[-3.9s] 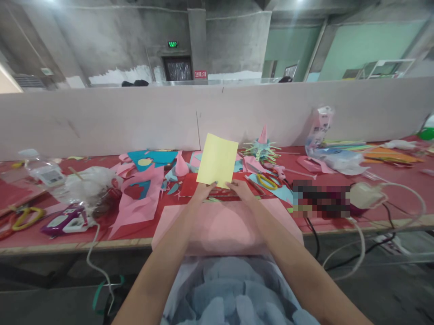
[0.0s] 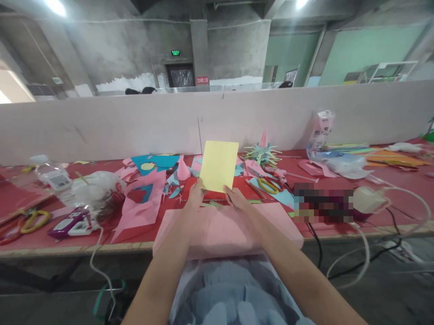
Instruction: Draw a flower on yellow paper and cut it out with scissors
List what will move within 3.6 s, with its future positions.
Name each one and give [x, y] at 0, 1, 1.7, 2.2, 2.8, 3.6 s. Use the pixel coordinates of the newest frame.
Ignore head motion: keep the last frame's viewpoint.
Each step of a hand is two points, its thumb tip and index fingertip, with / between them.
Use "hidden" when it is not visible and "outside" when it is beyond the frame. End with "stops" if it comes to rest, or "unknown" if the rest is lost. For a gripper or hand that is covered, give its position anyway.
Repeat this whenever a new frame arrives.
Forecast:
yellow paper sheet: [219, 166] [218, 166] [218, 166] [224, 167] [216, 175] [215, 177]
right hand: [224, 186]/[230, 204] [223, 185]/[229, 203] [228, 185]/[236, 202] [233, 188]/[241, 202] [232, 201]/[238, 207] [230, 197]/[238, 207]

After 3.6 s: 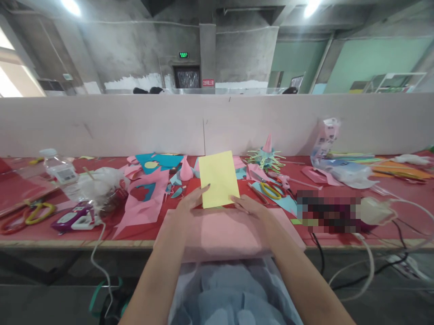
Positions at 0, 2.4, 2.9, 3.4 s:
left hand: [213, 188]/[216, 187] [207, 183]/[207, 181] [203, 180]/[203, 181] [202, 180]/[202, 179]
right hand: [233, 200]/[240, 210] [238, 221]/[238, 206] [236, 219]/[236, 204] [233, 206]/[237, 210]

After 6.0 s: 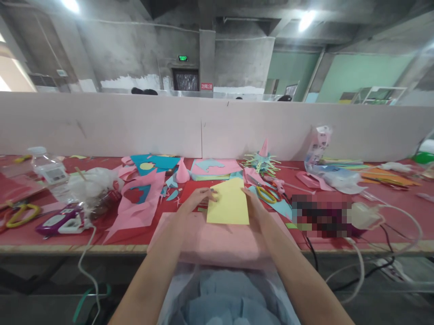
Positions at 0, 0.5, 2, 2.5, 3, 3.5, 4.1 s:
right hand: [243, 190]/[235, 192] [235, 193]/[234, 195] [234, 194]/[234, 199] [236, 193]/[235, 198] [238, 189]/[236, 193] stops

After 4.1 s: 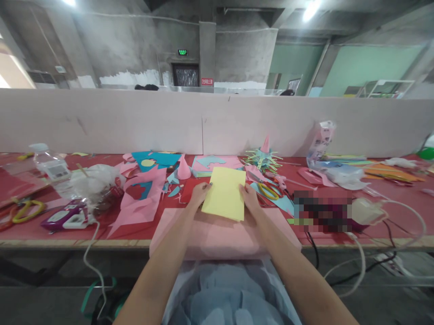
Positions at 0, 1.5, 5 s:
yellow paper sheet: [225, 193] [222, 198] [222, 205]
left hand: [212, 184]/[210, 191] [209, 180]/[210, 187] [205, 179]/[207, 182]
right hand: [239, 186]/[239, 190] [235, 188]/[234, 190] [231, 194]/[230, 195]

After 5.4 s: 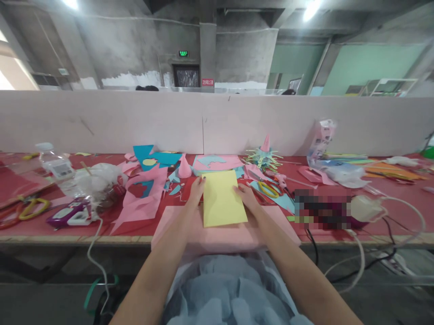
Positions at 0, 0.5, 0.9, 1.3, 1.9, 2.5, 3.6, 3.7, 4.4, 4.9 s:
yellow paper sheet: [222, 199] [222, 190] [225, 184] [227, 182] [220, 179] [222, 178] [218, 176] [218, 175] [221, 176] [224, 174]
right hand: [234, 188]/[234, 190] [233, 188]/[234, 191] [237, 185]/[237, 188] [239, 184]/[238, 185] [238, 186]/[238, 178] [242, 184]/[246, 175] [235, 191]/[231, 181] [234, 193]/[230, 183] [239, 194]/[231, 189] [241, 192]/[234, 187]

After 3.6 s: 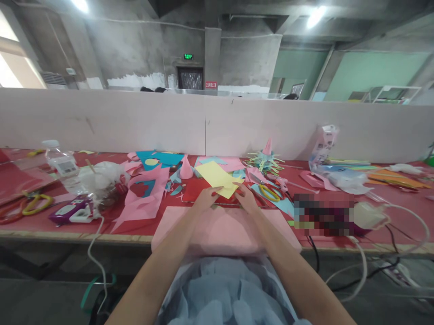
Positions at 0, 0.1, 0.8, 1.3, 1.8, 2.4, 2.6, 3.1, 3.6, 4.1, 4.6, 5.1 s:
yellow paper sheet: [219, 178] [219, 177] [222, 178] [226, 176] [226, 178] [226, 179] [226, 179] [226, 180] [222, 174] [228, 180] [227, 195] [227, 195]
left hand: [219, 194]/[224, 186] [219, 195]/[225, 186] [221, 199]/[227, 185] [216, 191]/[218, 179] [209, 188]/[208, 177] [207, 188]/[205, 178] [206, 188]/[205, 178] [206, 182]/[206, 179] [203, 182]/[203, 177] [204, 185]/[204, 180] [204, 190]/[208, 191] [203, 190]/[209, 187]
right hand: [236, 194]/[233, 183] [235, 195]/[231, 185] [240, 196]/[232, 191] [242, 195]/[235, 190] [242, 194]/[235, 189] [244, 195]/[237, 190] [245, 194]/[238, 190] [249, 193]/[244, 191] unknown

